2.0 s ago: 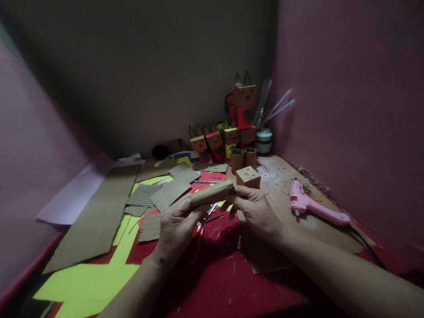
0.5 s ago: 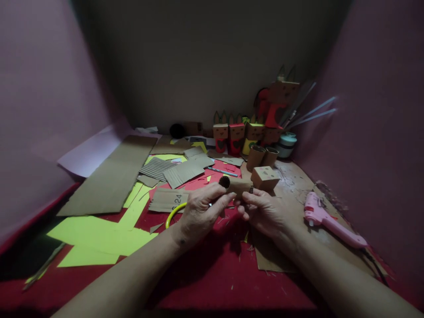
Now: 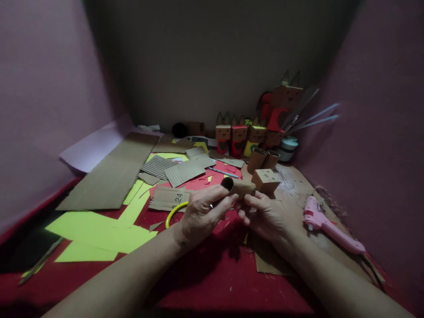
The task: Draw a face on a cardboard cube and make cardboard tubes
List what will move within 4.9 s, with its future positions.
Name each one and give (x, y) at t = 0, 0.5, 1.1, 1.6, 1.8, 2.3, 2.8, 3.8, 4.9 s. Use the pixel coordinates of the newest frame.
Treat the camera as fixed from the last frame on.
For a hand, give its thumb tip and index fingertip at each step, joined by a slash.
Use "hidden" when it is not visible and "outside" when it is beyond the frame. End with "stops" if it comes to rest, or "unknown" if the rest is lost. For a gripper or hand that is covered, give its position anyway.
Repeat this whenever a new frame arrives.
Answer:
small printed cardboard piece that rolls into a tube: (238, 187) (238, 188) (243, 183) (242, 188) (239, 187) (233, 197) (287, 152) hidden (218, 171)
left hand: (234, 196)/(232, 210) (235, 201)/(229, 216) (230, 195)/(231, 207) (234, 198)/(236, 192) (235, 198)/(240, 185) (233, 188)/(231, 196) (229, 186)/(226, 193) (234, 192)/(227, 201) (232, 199)/(231, 203)
right hand: (244, 196)/(239, 192) (244, 198)/(239, 194) (245, 193)/(243, 193) (255, 195)/(250, 207) (257, 195)/(255, 211) (252, 203)/(247, 216) (298, 157)/(294, 156) unknown

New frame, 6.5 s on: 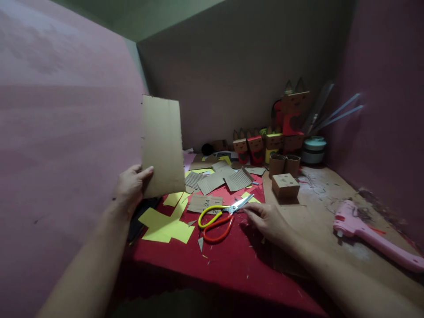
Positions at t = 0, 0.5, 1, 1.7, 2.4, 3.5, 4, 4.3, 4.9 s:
small printed cardboard piece that rolls into a tube: (237, 179) (237, 179) (237, 179) (237, 179) (237, 179) (256, 183) (250, 184) (242, 192) (241, 191)
long cardboard sheet: (162, 147) (236, 163) (233, 173) (232, 178) (310, 88) (255, 151) (253, 154) (243, 159) (241, 159)
left hand: (156, 169)/(154, 166) (224, 187)/(224, 182) (217, 189)/(220, 187) (219, 192)/(222, 194) (214, 181)/(210, 172) (251, 200)/(258, 194) (250, 191)/(244, 176) (242, 180)/(239, 176) (239, 180)/(238, 179)
right hand: (245, 211)/(238, 212) (244, 216)/(237, 203) (245, 217)/(239, 207) (245, 210)/(240, 201) (275, 181)/(279, 190) (262, 186)/(255, 180) (257, 188)/(253, 180) (250, 194)/(247, 184) (247, 205)/(246, 188)

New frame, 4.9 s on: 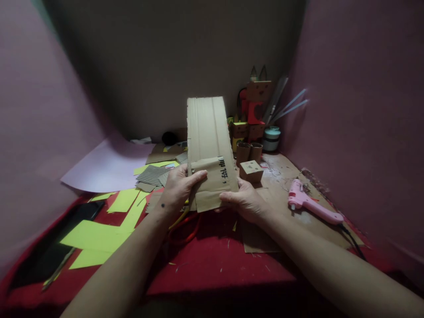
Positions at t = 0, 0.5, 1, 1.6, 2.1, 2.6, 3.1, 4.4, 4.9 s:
long cardboard sheet: (209, 148) (209, 145) (209, 147) (207, 149) (210, 152) (206, 147) (208, 150) (208, 147) (192, 153)
left hand: (209, 171)/(207, 170) (208, 172)/(206, 168) (209, 173)/(207, 170) (210, 170)/(204, 171) (214, 175)/(208, 170) (214, 175)/(206, 168) (211, 173)/(207, 167) (207, 174)/(209, 165) (200, 166)/(201, 162)
right hand: (218, 198)/(215, 179) (219, 195)/(215, 176) (219, 194)/(216, 177) (220, 196)/(216, 180) (224, 186)/(215, 177) (222, 190)/(217, 177) (219, 192)/(217, 179) (225, 191)/(221, 177) (232, 173)/(222, 172)

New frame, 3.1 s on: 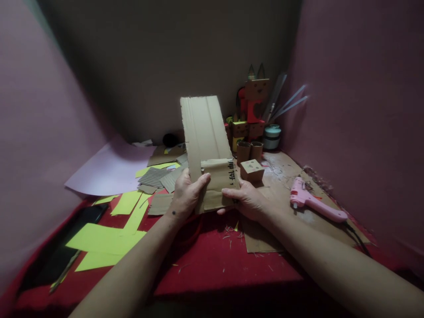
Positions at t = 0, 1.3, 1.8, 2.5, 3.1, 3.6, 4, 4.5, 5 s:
small printed cardboard piece that rolls into a tube: (217, 184) (213, 183) (216, 178) (222, 172) (223, 147) (243, 140) (220, 157) (218, 154) (218, 215)
long cardboard sheet: (207, 150) (207, 147) (191, 154) (176, 151) (168, 166) (200, 190) (213, 226) (217, 227) (221, 178)
left hand: (211, 173)/(207, 168) (207, 174)/(209, 165) (200, 167)/(201, 162) (112, 145)/(135, 154) (120, 193)/(120, 184) (183, 228)/(185, 217) (201, 171)/(186, 160) (216, 160)/(210, 168) (211, 229)/(207, 225)
right hand: (220, 192)/(217, 179) (225, 191)/(222, 176) (231, 172)/(222, 172) (233, 174)/(232, 160) (245, 159)/(239, 159) (215, 173)/(217, 162) (215, 211)/(208, 192) (222, 201)/(214, 181) (222, 175)/(221, 169)

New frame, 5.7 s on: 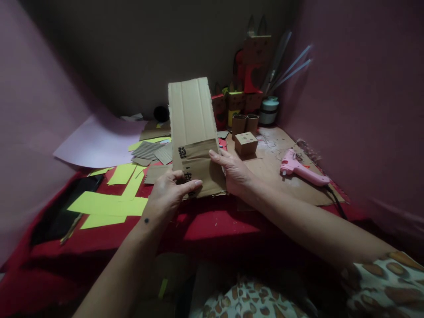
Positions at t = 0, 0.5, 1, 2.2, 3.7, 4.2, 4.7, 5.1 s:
small printed cardboard piece that rolls into a tube: (201, 168) (202, 169) (206, 170) (211, 168) (212, 171) (214, 172) (213, 172) (205, 172)
left hand: (206, 182)/(199, 184) (208, 181)/(201, 183) (205, 181)/(195, 188) (198, 175)/(188, 167) (198, 179)/(190, 171) (198, 179)/(190, 171) (196, 179)/(181, 158) (180, 171)/(162, 159)
right hand: (207, 152)/(204, 149) (205, 167)/(202, 152) (206, 170)/(204, 153) (210, 166)/(207, 150) (210, 168)/(205, 149) (208, 165)/(204, 156) (207, 166)/(203, 151) (196, 164)/(197, 152)

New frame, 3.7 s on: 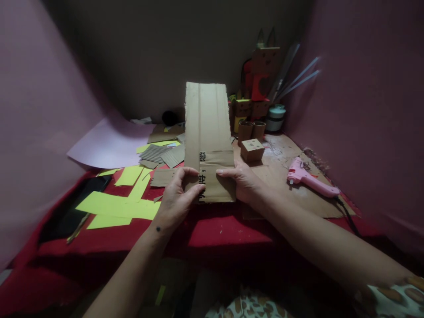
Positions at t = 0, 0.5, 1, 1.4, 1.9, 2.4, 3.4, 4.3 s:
small printed cardboard piece that rolls into a tube: (217, 176) (219, 177) (219, 178) (210, 177) (184, 171) (182, 178) (184, 151) (184, 151)
long cardboard sheet: (208, 140) (210, 137) (209, 143) (200, 142) (155, 138) (127, 140) (213, 114) (259, 103)
scissors with red and yellow handles: hidden hidden hidden hidden (177, 207) (181, 200) (187, 188) (179, 201)
left hand: (204, 184)/(197, 176) (204, 185)/(197, 176) (203, 184)/(189, 162) (187, 176)/(171, 163) (147, 177)/(135, 169) (127, 176)/(111, 166) (186, 198)/(190, 195) (185, 210)/(190, 185)
right hand: (217, 174)/(213, 155) (215, 171)/(211, 162) (214, 172)/(211, 157) (203, 169)/(204, 158) (183, 164)/(184, 162) (160, 192)/(164, 182) (216, 152)/(221, 140) (252, 135)/(257, 132)

